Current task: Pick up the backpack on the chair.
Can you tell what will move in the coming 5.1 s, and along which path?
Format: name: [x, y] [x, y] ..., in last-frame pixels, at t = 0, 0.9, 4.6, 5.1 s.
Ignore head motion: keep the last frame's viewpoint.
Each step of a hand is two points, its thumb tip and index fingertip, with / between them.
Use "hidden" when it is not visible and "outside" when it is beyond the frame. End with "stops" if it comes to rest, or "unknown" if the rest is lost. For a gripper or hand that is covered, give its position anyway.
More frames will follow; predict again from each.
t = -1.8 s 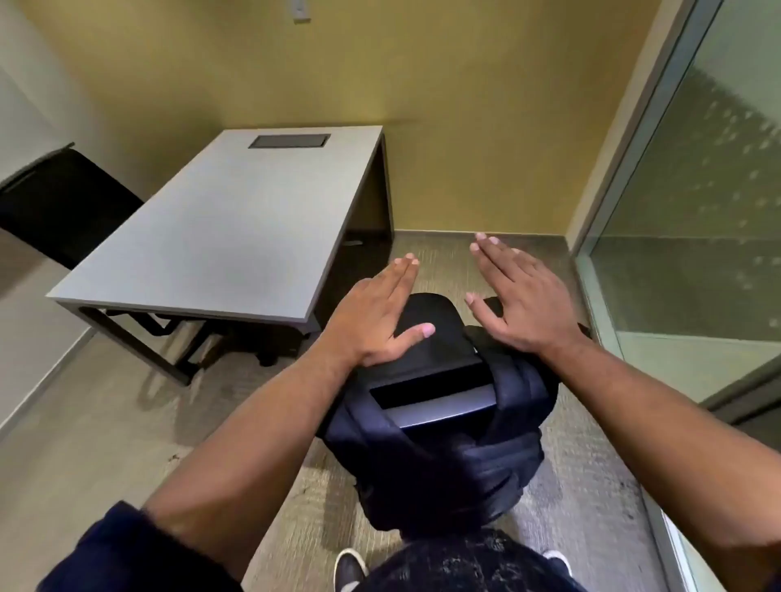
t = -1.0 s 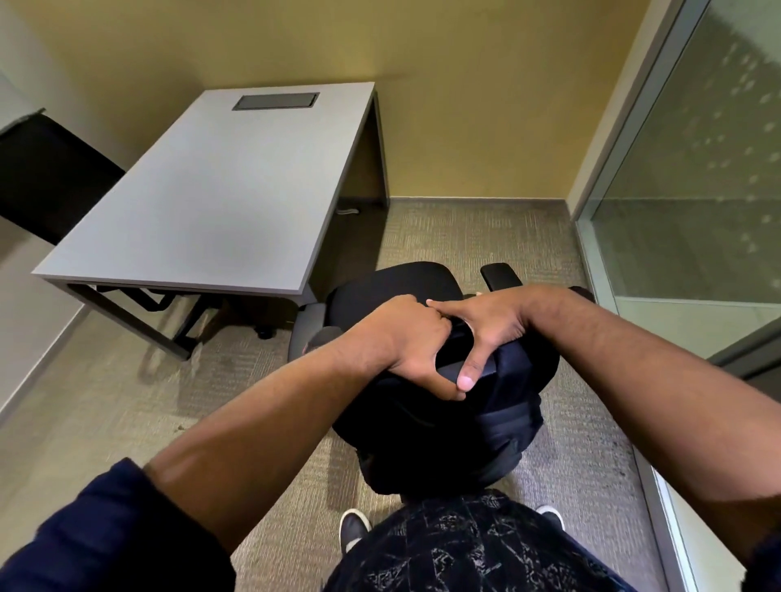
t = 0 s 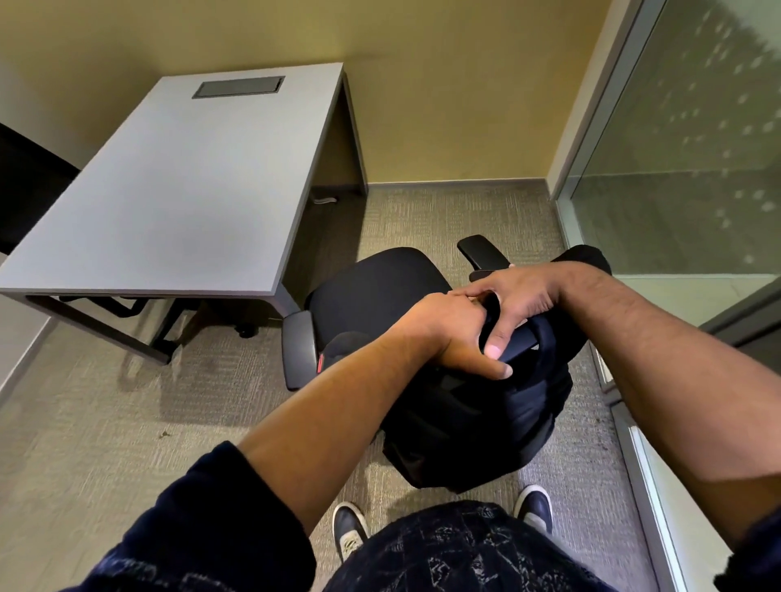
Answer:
black backpack with red logo: [473, 421] [473, 420] [555, 501] [666, 495]
black office chair with armrests: [384, 323] [353, 342] stops
left hand: [511, 369]/[480, 311] [508, 367]/[482, 277] unknown
right hand: [495, 360]/[444, 304] [490, 287]/[462, 258] [639, 337]/[657, 345] outside

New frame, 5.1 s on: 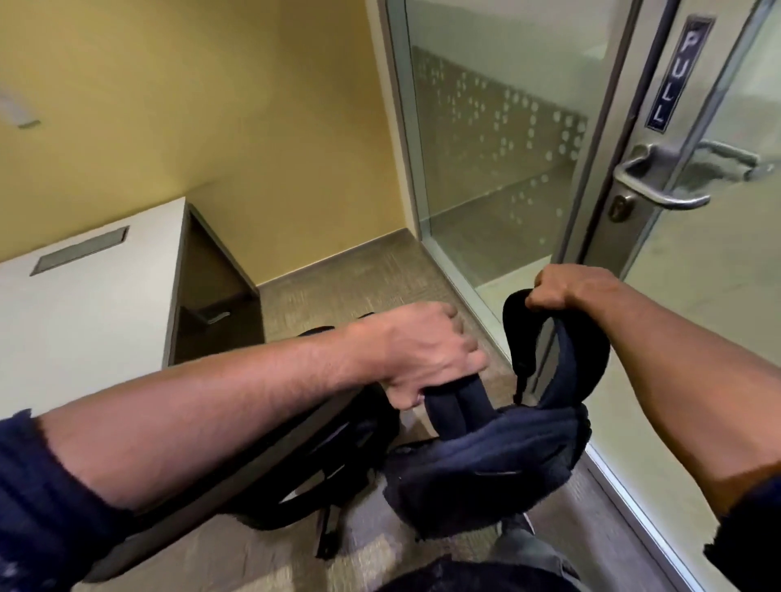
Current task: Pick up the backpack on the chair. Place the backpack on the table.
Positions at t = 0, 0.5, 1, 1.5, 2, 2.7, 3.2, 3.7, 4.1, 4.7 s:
black backpack with red logo: [488, 466] [502, 349] [494, 282] [444, 240] [398, 195] [346, 154] [282, 129] [182, 137] [128, 135] [88, 153]
left hand: [419, 388]/[456, 363] [437, 263]/[464, 249] [425, 190]/[437, 181] [375, 170]/[379, 158] [318, 156]/[317, 147] [309, 148]/[302, 146] [243, 115]/[239, 115] [132, 104]/[130, 102] [63, 101]/[64, 97] [23, 135]/[22, 131]
right hand: [533, 305]/[544, 305] [517, 267]/[524, 266] [525, 268]/[527, 233] [477, 229]/[456, 193] [410, 171]/[397, 160] [328, 129]/[321, 123] [264, 103]/[255, 94] [165, 95]/[164, 93] [102, 90]/[96, 84] [62, 122]/[56, 119]

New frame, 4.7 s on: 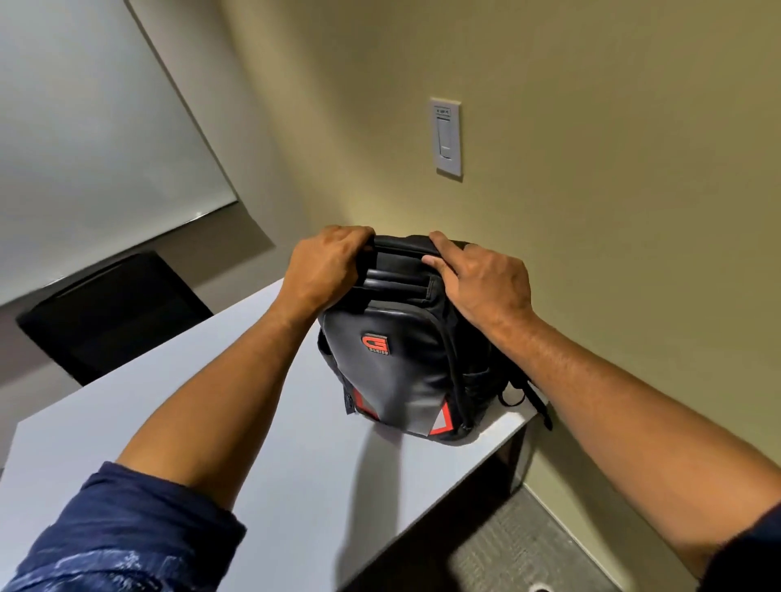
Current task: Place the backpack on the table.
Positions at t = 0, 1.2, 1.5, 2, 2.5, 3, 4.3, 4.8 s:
black backpack with red logo: [409, 344] [393, 353] [380, 346] [411, 344] [419, 339] [434, 338] [431, 324] [426, 315]
left hand: [351, 253]/[365, 237] [356, 248]/[322, 221] [343, 247]/[339, 247] [384, 232]/[356, 249] [399, 246]/[392, 220] [444, 247]/[439, 218] [417, 261]/[411, 223] [409, 296]/[399, 257]
right hand: [431, 262]/[442, 236] [366, 268]/[372, 236] [318, 346]/[355, 271] [418, 297]/[404, 246] [405, 270]/[420, 232] [460, 282]/[484, 263] [454, 276]/[468, 238] [439, 306]/[454, 265]

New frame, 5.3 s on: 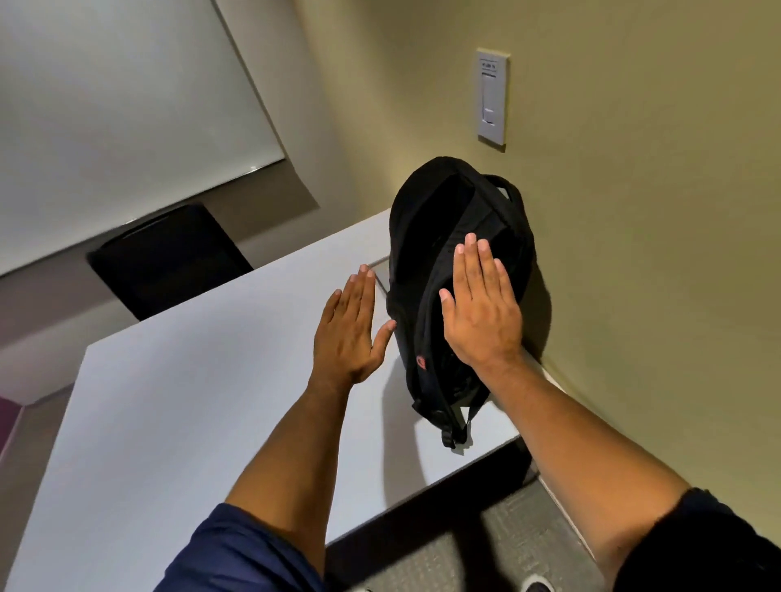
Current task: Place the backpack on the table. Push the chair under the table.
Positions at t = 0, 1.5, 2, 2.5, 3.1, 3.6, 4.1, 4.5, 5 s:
left hand: [390, 319]/[369, 275] [183, 576]/[176, 505] outside/[241, 588] outside outside outside unknown
right hand: [448, 289]/[471, 245] [298, 542]/[330, 484] outside/[455, 576] outside outside outside outside outside unknown

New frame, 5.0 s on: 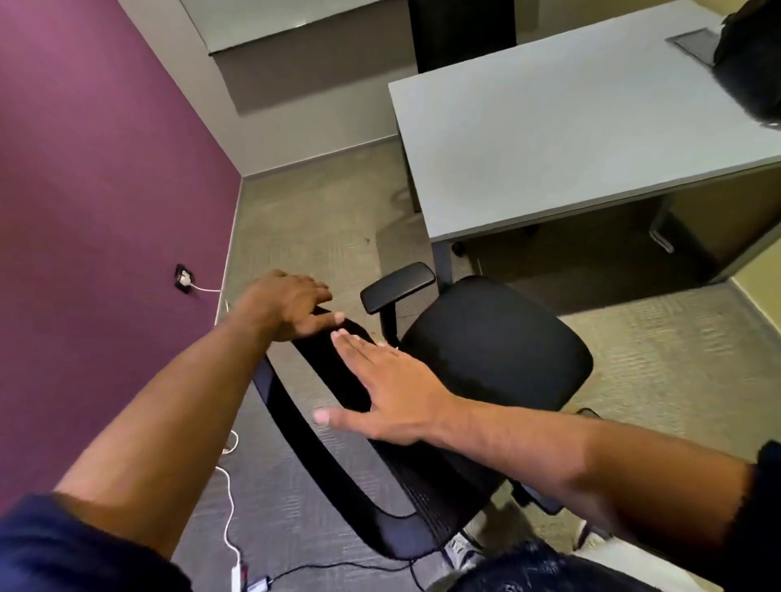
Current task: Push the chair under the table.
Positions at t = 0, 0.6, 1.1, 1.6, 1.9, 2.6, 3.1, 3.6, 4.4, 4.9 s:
black office chair with armrests: [445, 391] [444, 387] [456, 382] [489, 363] [511, 348] [527, 345] [542, 328] [557, 319] [566, 298] [571, 271]
left hand: [343, 316]/[329, 295] [322, 322]/[322, 310] [347, 326]/[341, 320] [441, 334]/[420, 324] [522, 332]/[484, 305] [635, 445]/[615, 321] [728, 413]/[720, 284] [718, 360]/[632, 246] [769, 261]/[667, 179] [776, 197]/[679, 134]
right hand: [319, 412]/[340, 329] [289, 457]/[314, 342] [324, 461]/[335, 345] [452, 471]/[436, 345] [546, 454]/[498, 344] [649, 439]/[597, 355] [727, 396]/[689, 313] [726, 322]/[698, 264] outside/[747, 176] [770, 158]/[725, 135]

